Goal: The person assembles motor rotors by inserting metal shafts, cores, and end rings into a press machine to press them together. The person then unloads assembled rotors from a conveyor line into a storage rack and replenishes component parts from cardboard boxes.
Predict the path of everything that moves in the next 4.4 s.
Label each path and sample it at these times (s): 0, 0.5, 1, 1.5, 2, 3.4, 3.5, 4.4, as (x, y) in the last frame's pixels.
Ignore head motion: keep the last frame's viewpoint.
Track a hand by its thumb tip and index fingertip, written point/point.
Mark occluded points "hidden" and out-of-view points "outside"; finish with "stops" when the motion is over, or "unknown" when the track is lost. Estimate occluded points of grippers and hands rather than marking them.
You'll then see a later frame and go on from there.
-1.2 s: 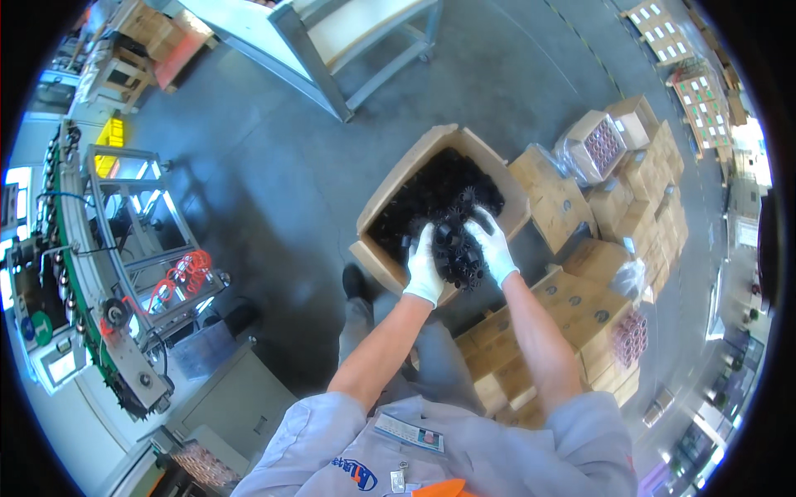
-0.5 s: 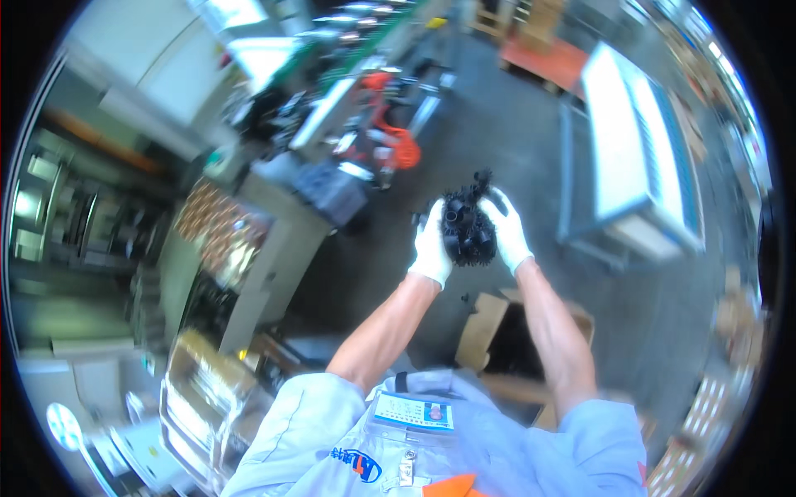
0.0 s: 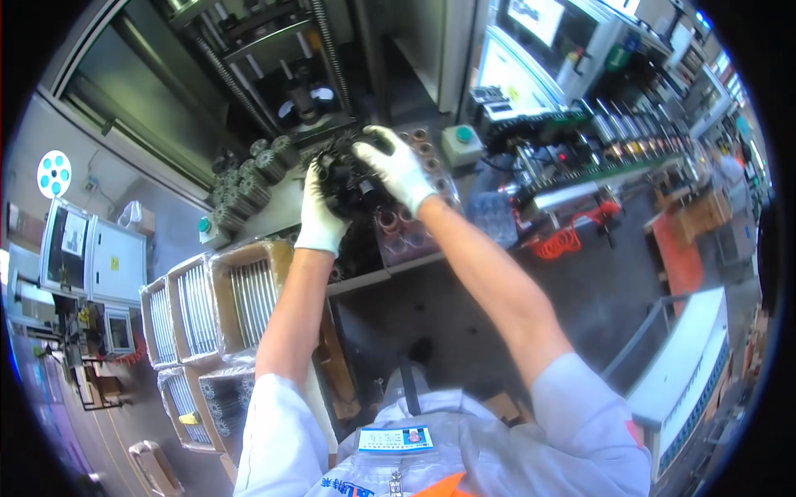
bunch of black plastic end rings: (348, 178) (328, 192) (325, 185) stops
black plastic end ring: hidden (343, 152) (415, 162) (520, 366) (509, 410) hidden hidden (503, 430)
black plastic end ring: (419, 306) hidden hidden hidden hidden (460, 278) (457, 272) (453, 331)
left hand: (316, 159)/(340, 155) (309, 170)/(310, 172) (294, 184)/(282, 175) (261, 163)/(259, 153) (460, 342)/(459, 330) (461, 285)/(460, 277) (460, 278)/(459, 274) (452, 338)/(451, 334)
right hand: (355, 150)/(366, 132) (328, 160)/(347, 140) (400, 175)/(398, 163) (523, 357)/(515, 356) (516, 402)/(511, 400) (434, 428)/(429, 427) (431, 426)/(425, 425) (502, 423)/(501, 422)

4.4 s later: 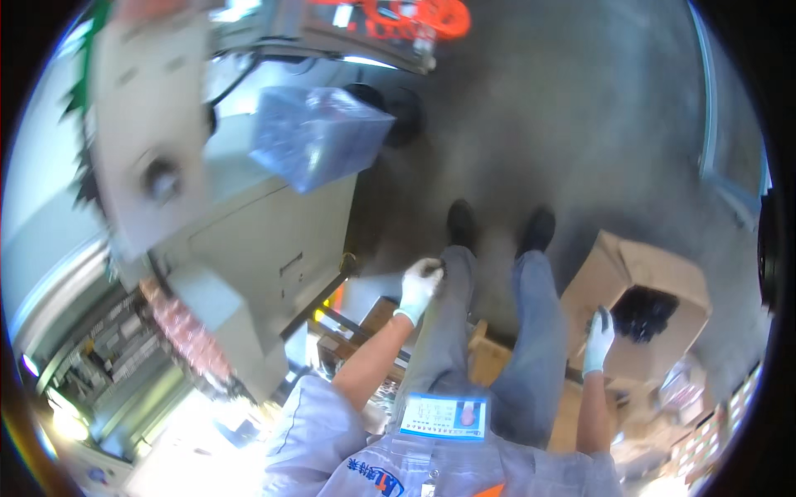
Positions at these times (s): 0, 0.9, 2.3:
black plastic end ring: (603, 321) (353, 359) (168, 306)
black plastic end ring: (430, 267) (343, 377) hidden
left hand: (439, 271)/(437, 264) (358, 382)/(337, 366) (222, 346)/(217, 339)
right hand: (596, 314)/(597, 307) (351, 365)/(335, 343) (166, 311)/(169, 293)

